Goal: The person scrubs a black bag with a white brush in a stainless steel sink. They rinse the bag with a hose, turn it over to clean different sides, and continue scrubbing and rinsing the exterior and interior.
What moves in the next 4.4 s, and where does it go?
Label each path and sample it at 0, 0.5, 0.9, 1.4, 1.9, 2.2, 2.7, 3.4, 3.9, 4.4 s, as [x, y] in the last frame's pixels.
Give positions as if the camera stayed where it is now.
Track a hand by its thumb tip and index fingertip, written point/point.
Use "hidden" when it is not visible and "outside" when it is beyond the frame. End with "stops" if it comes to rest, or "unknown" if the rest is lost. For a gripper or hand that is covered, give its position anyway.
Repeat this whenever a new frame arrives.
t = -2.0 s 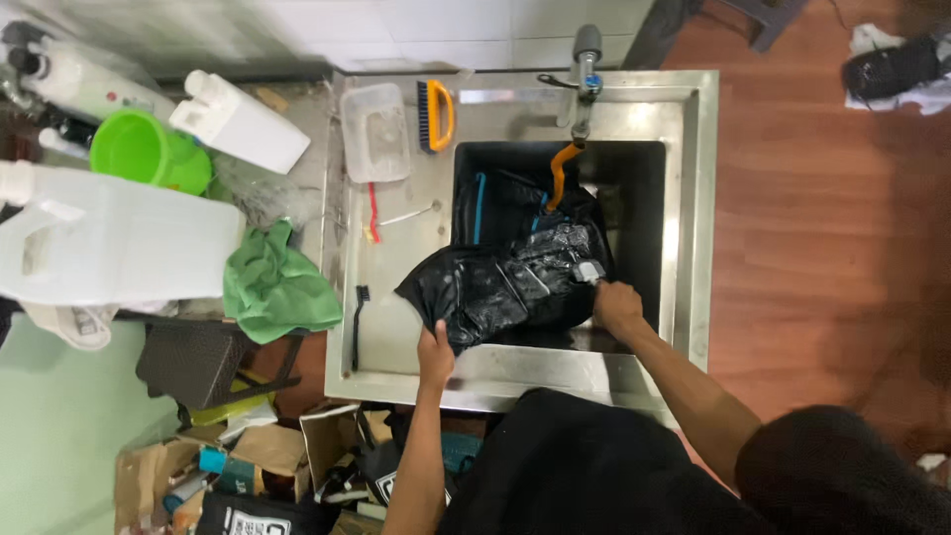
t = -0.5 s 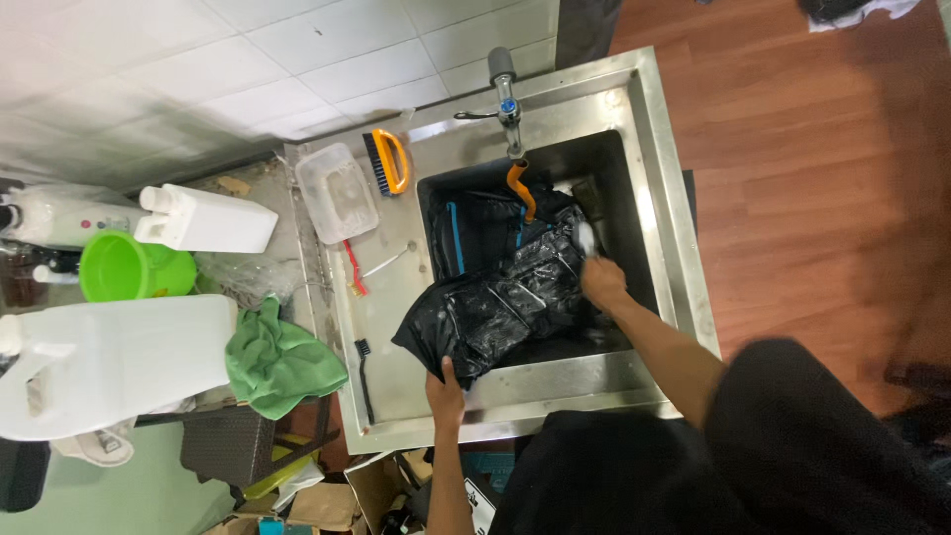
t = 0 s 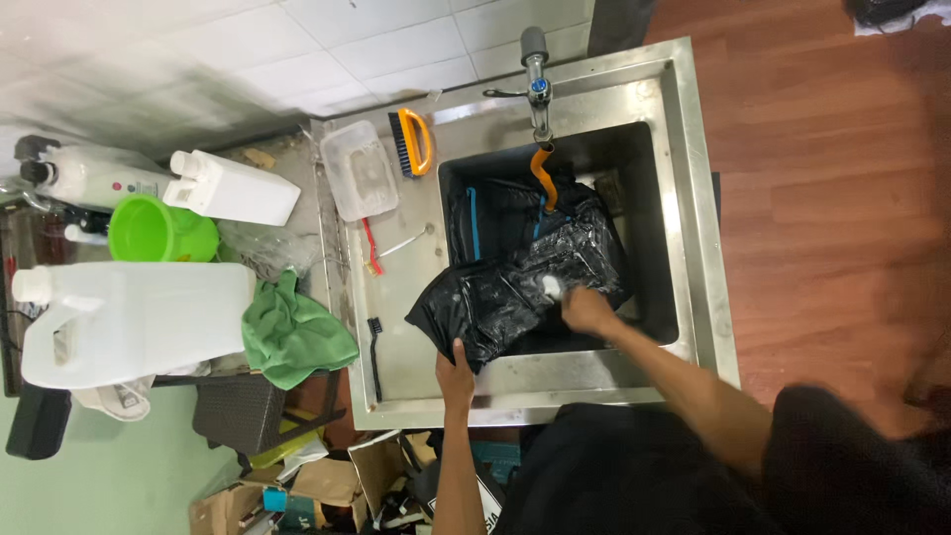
white long-handled brush: [559, 291] [520, 280] [561, 278] [542, 300] [509, 299] [509, 319] [517, 334] [502, 332] [537, 341] [563, 328]
right hand: [563, 303]/[572, 311] [539, 299]/[546, 302] [573, 298]/[572, 295] [563, 307]/[572, 314] [535, 308]/[532, 305] [535, 338]/[529, 340] [543, 347]/[547, 358] [519, 349]/[521, 355] [570, 359]/[579, 362] [598, 343]/[585, 332]

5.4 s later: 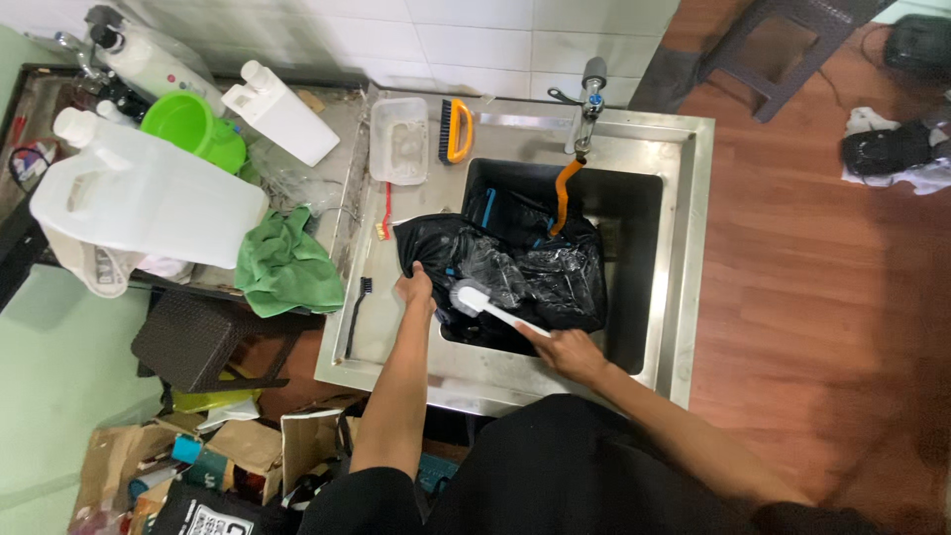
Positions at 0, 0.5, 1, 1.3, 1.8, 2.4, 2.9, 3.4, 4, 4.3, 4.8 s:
white long-handled brush: [498, 312] [543, 318] [556, 326] [510, 271] [445, 275] [528, 265] [410, 239] [401, 242] stops
orange hose: [562, 195] [562, 195] [562, 195] [562, 195] [562, 195] [562, 195] [562, 195] [562, 195] [596, 233] [594, 253] [608, 241]
left hand: [414, 256]/[414, 267] [412, 259]/[414, 268] [421, 257]/[417, 267] [416, 270]/[416, 276] [409, 292]/[408, 295] [438, 294]/[433, 305] [466, 329]/[452, 345] [424, 284]/[425, 287] [453, 271]/[453, 281] [483, 239]/[481, 252] [488, 257]/[495, 269]
right hand: [539, 348]/[515, 327] [574, 350]/[553, 328] [578, 354]/[575, 347] [538, 295]/[529, 282] [471, 299]/[462, 278] [540, 301]/[537, 279] [388, 276]/[383, 245] [561, 131]/[566, 153] [573, 269]/[576, 273] [542, 305]/[554, 312] [538, 277]/[539, 275]

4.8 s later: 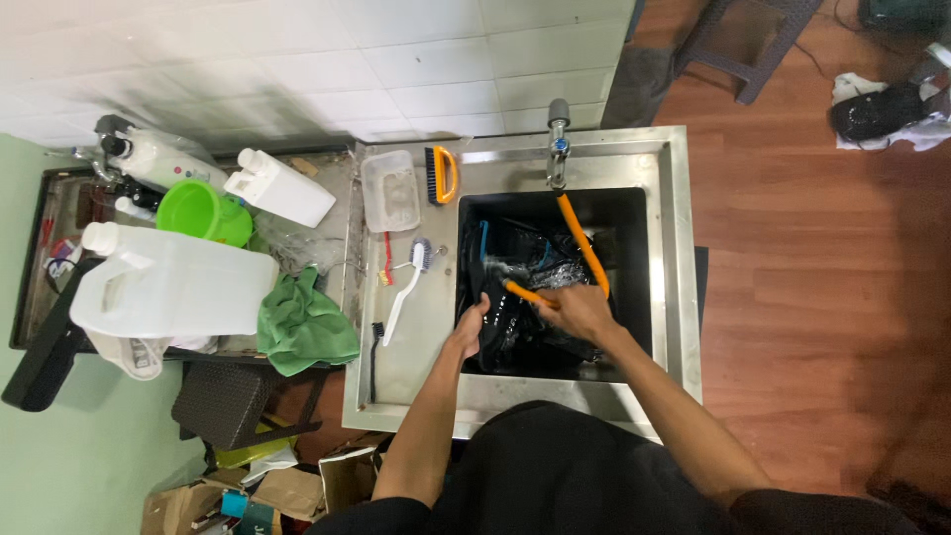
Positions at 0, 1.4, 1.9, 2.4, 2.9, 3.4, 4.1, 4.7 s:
black bag with blue trim: [528, 297] [508, 293] [511, 293] [503, 291] stops
orange hose: [596, 265] [578, 275] [588, 267] [579, 273] [612, 266] stops
left hand: [489, 289]/[498, 298] [486, 318]/[484, 319] [487, 321]/[489, 321] [483, 320]/[475, 314] [473, 328]/[468, 320] [466, 312]/[464, 316] [458, 305]/[468, 308] [467, 314]/[451, 313]
right hand: [535, 307]/[537, 304] [524, 321]/[530, 314] [527, 309]/[522, 303] [520, 335]/[523, 332] [564, 325]/[579, 328] [566, 339]/[591, 346] [569, 334]/[582, 335] [564, 332]/[576, 334]

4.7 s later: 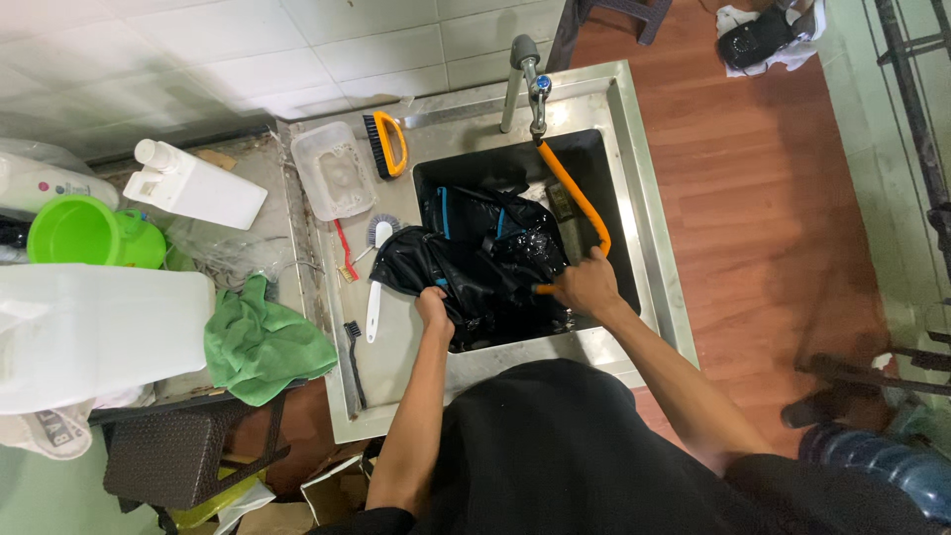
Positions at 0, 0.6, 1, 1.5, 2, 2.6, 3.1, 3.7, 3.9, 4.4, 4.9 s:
orange hose: [593, 217] [587, 221] [580, 228] [580, 219] [586, 217] [601, 201] [557, 221] [570, 222] [560, 228] [567, 214] [559, 224]
left hand: [445, 294]/[427, 298] [503, 293]/[504, 278] [458, 283]/[459, 288] [486, 290]/[468, 300] [500, 301]/[504, 308] [540, 309]/[531, 284] [504, 300]/[501, 274] [492, 305]/[492, 293] [510, 327]/[497, 305] [506, 335]/[495, 317] [491, 320]/[490, 303]
right hand: [555, 289]/[565, 289] [580, 298]/[582, 303] [534, 292]/[539, 289] [531, 292]/[536, 289] [552, 286]/[560, 295] [587, 262]/[592, 268] [548, 310]/[542, 302] [513, 300]/[505, 289] [495, 310]/[508, 313] [515, 291]/[513, 288] [496, 305]/[492, 301]

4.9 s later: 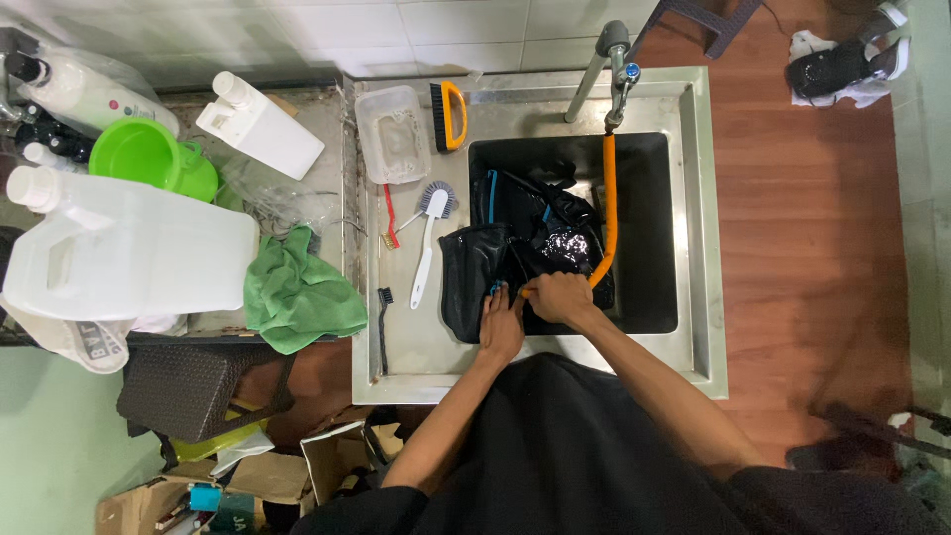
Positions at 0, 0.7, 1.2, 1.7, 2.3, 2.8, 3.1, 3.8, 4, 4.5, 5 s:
black bag with blue trim: [516, 256] [511, 254] [514, 254] [512, 252] [503, 275] [524, 261] [571, 246] [552, 255] [551, 257] [547, 260] [534, 258]
orange hose: [611, 223] [613, 222] [617, 225] [628, 223] [660, 231] [682, 186] [706, 169] [619, 212] [656, 201] [665, 187] [642, 204]
left hand: [521, 309]/[522, 292] [513, 294]/[508, 280] [513, 271]/[505, 271] [534, 302]/[534, 253] [600, 326]/[604, 275] [624, 252]/[621, 241] [583, 237]/[577, 228] [591, 250]/[565, 251] [576, 265]/[560, 261] [537, 286]/[525, 286] [506, 282]/[495, 275]
right hand: [532, 294]/[528, 290] [535, 296]/[528, 286] [542, 296]/[535, 286] [592, 302]/[588, 295] [644, 287]/[640, 277] [671, 248]/[663, 247] [688, 249]/[687, 255] [623, 299]/[617, 298] [650, 284]/[649, 290] [613, 245]/[608, 236] [602, 273]/[596, 267]

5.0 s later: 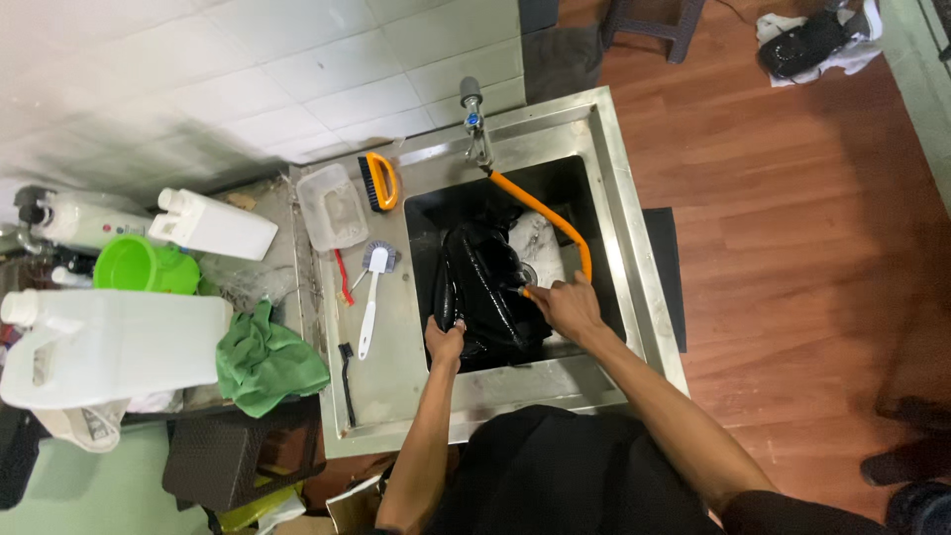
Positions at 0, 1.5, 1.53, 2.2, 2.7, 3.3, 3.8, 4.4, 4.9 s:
black bag with blue trim: [487, 291] [474, 294] [473, 295] [479, 288] [482, 265] stops
orange hose: [562, 223] [564, 225] [564, 222] [561, 234] [579, 224] [581, 229] [569, 230] [573, 224] [546, 239]
left hand: [461, 319]/[452, 314] [428, 335]/[416, 329] [427, 336]/[411, 331] [461, 303]/[421, 300] [467, 259]/[445, 237] [462, 266]/[431, 250] [455, 261]/[420, 244] [455, 275]/[425, 258] [462, 273]/[424, 263]
right hand: [535, 298]/[532, 292] [535, 286]/[534, 283] [535, 281]/[536, 279] [571, 322]/[575, 313] [559, 307]/[564, 304] [562, 310]/[563, 307] [582, 328]/[589, 324] [587, 316]/[593, 310] [540, 336]/[547, 335]

